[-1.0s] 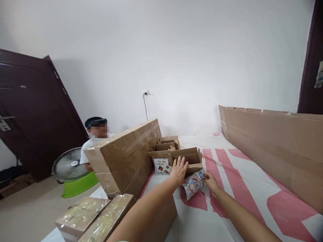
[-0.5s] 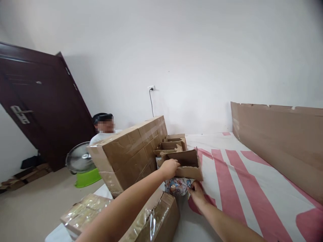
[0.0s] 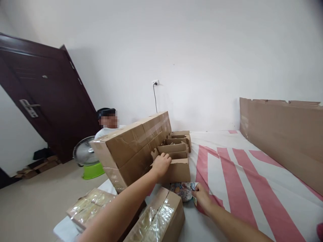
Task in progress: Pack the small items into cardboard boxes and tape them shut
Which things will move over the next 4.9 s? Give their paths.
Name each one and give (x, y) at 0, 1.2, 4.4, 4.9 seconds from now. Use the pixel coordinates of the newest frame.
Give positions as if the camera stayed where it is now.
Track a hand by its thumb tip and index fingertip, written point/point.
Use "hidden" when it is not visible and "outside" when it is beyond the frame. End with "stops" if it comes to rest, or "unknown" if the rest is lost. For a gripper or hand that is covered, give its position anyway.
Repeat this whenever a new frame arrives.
open cardboard box: (174, 168) (179, 145) stops
colorful snack packet: (183, 192) (167, 175) (179, 158) (179, 158)
long taped cardboard box: (91, 208) (91, 208) hidden (96, 233)
right hand: (192, 188)/(196, 189) (169, 188)/(162, 185) outside outside

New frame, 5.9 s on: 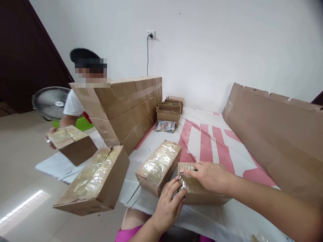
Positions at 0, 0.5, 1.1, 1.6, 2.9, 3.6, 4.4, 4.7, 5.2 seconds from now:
small taped cardboard box: (204, 185) (203, 186) (207, 186) (206, 185) (201, 181) (202, 180) (210, 205) (211, 193) (215, 201)
green utility knife: (199, 171) (227, 175) (247, 181) (243, 182) (260, 209) stops
left hand: (179, 196)/(186, 190) (179, 195)/(187, 189) (193, 185)/(191, 179) (193, 185)/(188, 181) (192, 189)/(194, 182) (194, 194)/(201, 195) (194, 221)/(195, 228) (198, 200)/(200, 194) (204, 194)/(201, 193)
right hand: (198, 176)/(184, 172) (217, 180)/(200, 176) (243, 179)/(223, 172) (238, 184)/(218, 178) (228, 194)/(226, 195) (257, 229)/outside (222, 171)/(219, 172) (208, 173)/(208, 175) (223, 192)/(219, 196)

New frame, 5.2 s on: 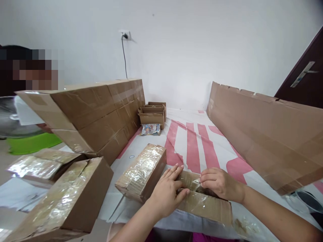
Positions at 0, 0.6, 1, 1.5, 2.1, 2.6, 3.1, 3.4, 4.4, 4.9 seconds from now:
small taped cardboard box: (201, 196) (203, 196) (208, 200) (204, 207) (188, 197) (191, 193) (189, 202) (183, 205) (188, 194) (193, 189)
left hand: (187, 191)/(185, 191) (192, 186)/(190, 188) (193, 195)/(193, 195) (188, 200)/(193, 185) (176, 185)/(184, 175) (176, 178)/(171, 170) (165, 238)/(174, 230) (154, 237)/(164, 228) (158, 196)/(157, 188) (161, 189)/(163, 180)
right hand: (203, 186)/(200, 191) (205, 182)/(205, 185) (205, 181)/(201, 187) (200, 185)/(199, 190) (228, 195)/(232, 207) (251, 230)/(243, 221) (229, 194)/(222, 187) (204, 212)/(199, 201) (208, 187)/(200, 175) (206, 183)/(202, 179)

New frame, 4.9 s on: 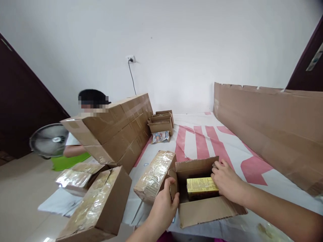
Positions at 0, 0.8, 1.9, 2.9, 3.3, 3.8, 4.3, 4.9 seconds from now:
small taped cardboard box: (204, 190) (191, 143) (188, 146) (157, 132) stops
small taped cardboard box: (155, 175) (155, 175) (155, 175) (155, 175) (155, 175) (162, 176) (211, 189) (205, 191)
green utility knife: (246, 195) (246, 195) (246, 195) (246, 195) (246, 195) (246, 195) (249, 189) (202, 176)
yellow snack box: (202, 187) (223, 164) (200, 139) (158, 144) stops
left hand: (174, 192)/(175, 183) (182, 135)/(180, 133) (191, 129)/(190, 128) (151, 133)/(149, 132) (152, 134)/(149, 132) (165, 181)/(161, 159) (202, 199)/(197, 173) (188, 195)/(189, 187)
right hand: (219, 184)/(214, 180) (235, 169)/(234, 157) (205, 130)/(204, 130) (164, 140)/(165, 138) (164, 141)/(166, 138) (219, 178)/(215, 172) (250, 190)/(238, 183) (202, 182)/(187, 180)

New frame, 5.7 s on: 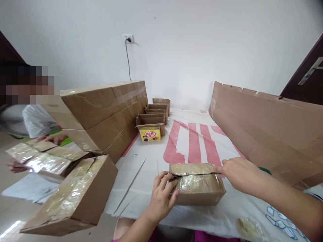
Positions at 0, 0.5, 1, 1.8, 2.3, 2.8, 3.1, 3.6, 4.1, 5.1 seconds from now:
small taped cardboard box: (196, 184) (195, 184) (198, 185) (197, 186) (197, 186) (202, 191) (201, 192) (211, 195) (205, 188) (209, 197)
green utility knife: (242, 171) (211, 177) hidden hidden (245, 202) stops
strip of clear tape: hidden hidden hidden hidden hidden (211, 195) (218, 201) (239, 201) (270, 215) hidden
left hand: (175, 188)/(179, 184) (175, 188)/(178, 188) (178, 189)/(182, 175) (187, 191)/(188, 186) (191, 184)/(195, 188) (195, 185)/(198, 190) (195, 185)/(197, 189) (202, 188)/(204, 192) (193, 181)/(195, 186) (178, 191)/(180, 193)
right hand: (234, 172)/(219, 174) (202, 179)/(197, 179) unknown

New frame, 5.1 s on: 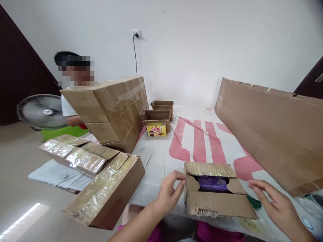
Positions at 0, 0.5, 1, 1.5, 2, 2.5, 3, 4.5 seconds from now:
small taped cardboard box: (215, 190) (209, 184) (190, 150) (168, 134) stops
purple tissue pack: (212, 184) (207, 183) (228, 137) (209, 180) (206, 175) (203, 145) (183, 155) (168, 129)
left hand: (185, 183)/(186, 185) (204, 206)/(201, 196) (179, 156)/(178, 152) (166, 138)/(168, 131) (196, 181)/(191, 168) (197, 146)/(195, 142) (180, 163)/(174, 155) (169, 134)/(162, 127)
right hand: (250, 191)/(244, 186) (217, 189)/(207, 170) (225, 146)/(228, 136) (211, 183)/(207, 165) (208, 183)/(206, 172) (203, 149)/(204, 146) (187, 156)/(187, 154) (179, 161)/(175, 161)

